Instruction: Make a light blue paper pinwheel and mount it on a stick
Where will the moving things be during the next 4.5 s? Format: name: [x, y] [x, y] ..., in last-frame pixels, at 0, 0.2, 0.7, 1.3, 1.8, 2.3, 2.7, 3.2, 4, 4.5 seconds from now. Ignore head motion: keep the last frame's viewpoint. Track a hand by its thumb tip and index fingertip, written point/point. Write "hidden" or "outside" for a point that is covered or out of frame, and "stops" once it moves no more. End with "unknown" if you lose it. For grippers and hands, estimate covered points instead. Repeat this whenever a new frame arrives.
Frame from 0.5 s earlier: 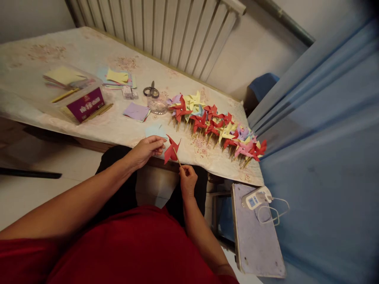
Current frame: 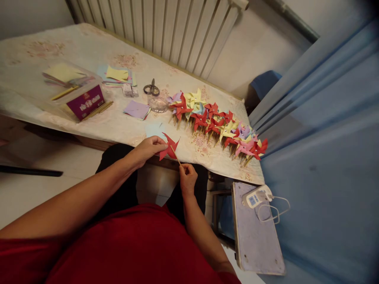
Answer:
left hand: [170, 147]/[166, 146] [169, 148]/[165, 148] [168, 146]/[165, 147] [170, 155]/[163, 155] [166, 151]/[160, 152] [166, 146]/[160, 149] [169, 148]/[163, 148] [171, 155]/[168, 153] [167, 147]/[166, 151] [164, 148]/[163, 149]

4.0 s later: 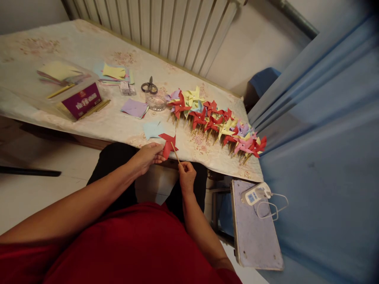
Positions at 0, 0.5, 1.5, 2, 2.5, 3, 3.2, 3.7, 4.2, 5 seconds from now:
left hand: [166, 145]/[164, 150] [163, 146]/[161, 148] [172, 154]/[167, 155] [174, 154]/[171, 157] [177, 155]/[171, 157] [162, 143]/[158, 144] [162, 142]/[160, 144] [166, 151]/[161, 151] [174, 155]/[169, 156] [174, 155]/[169, 157]

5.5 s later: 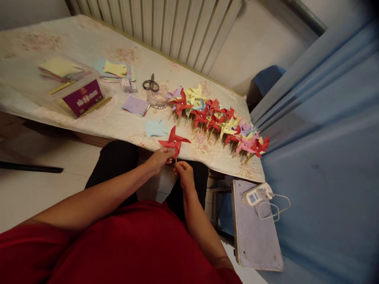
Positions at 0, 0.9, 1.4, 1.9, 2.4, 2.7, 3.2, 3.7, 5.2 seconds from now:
left hand: [177, 154]/[173, 156] [165, 141]/[160, 143] [165, 149]/[161, 149] [173, 156]/[169, 158] [173, 155]/[170, 158] [174, 155]/[172, 158] [173, 157]/[170, 158] [159, 143]/[156, 144] [171, 153]/[166, 154]

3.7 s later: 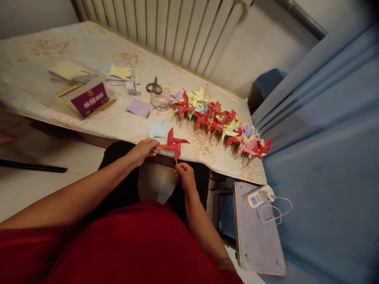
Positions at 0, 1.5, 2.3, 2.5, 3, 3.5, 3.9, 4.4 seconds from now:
left hand: [162, 144]/[159, 145] [174, 153]/[169, 154] [178, 156]/[174, 157] stops

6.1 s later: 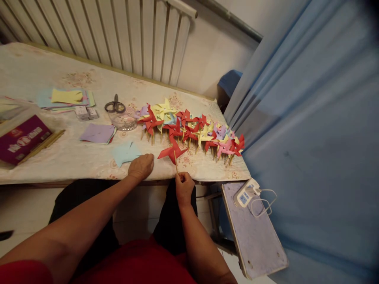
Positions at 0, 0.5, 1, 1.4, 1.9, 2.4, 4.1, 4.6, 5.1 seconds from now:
red paper pinwheel on a stick: [173, 151] [172, 151] [173, 152] [176, 151] [205, 140] [222, 127] [221, 128] stops
right hand: [179, 175]/[177, 177] [178, 175]/[177, 178] [178, 174]/[176, 177] [179, 174]/[177, 176] [199, 160]/[197, 163] [217, 139]/[218, 143] [220, 133]/[220, 134] [218, 135]/[216, 136] [195, 159]/[192, 161]

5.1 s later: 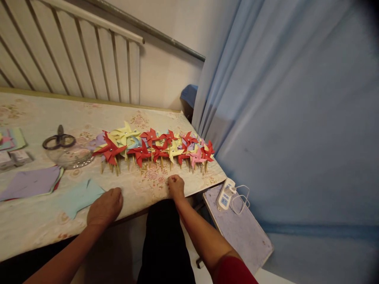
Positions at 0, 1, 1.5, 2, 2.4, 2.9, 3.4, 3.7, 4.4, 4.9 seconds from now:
light blue paper square with slits: [81, 198] [81, 198] [81, 198] [81, 198] [81, 198] [81, 198] [81, 198] [81, 198] [81, 199] [75, 190]
left hand: [120, 194]/[118, 198] [118, 196]/[120, 196] [120, 198]/[122, 198] [117, 202]/[120, 206] [74, 206]/[86, 197] [78, 210]/[93, 199] [76, 216]/[91, 203] [77, 216]/[92, 203] [83, 206]/[86, 209] [75, 194]/[79, 195]
right hand: [171, 178]/[168, 181] [160, 186]/[157, 190] [150, 187]/[147, 190] [130, 193]/[128, 198] [130, 193]/[129, 197] [131, 194]/[129, 196] [131, 194]/[129, 196] [131, 194]/[129, 195] [131, 194]/[129, 196] [120, 194]/[117, 197]

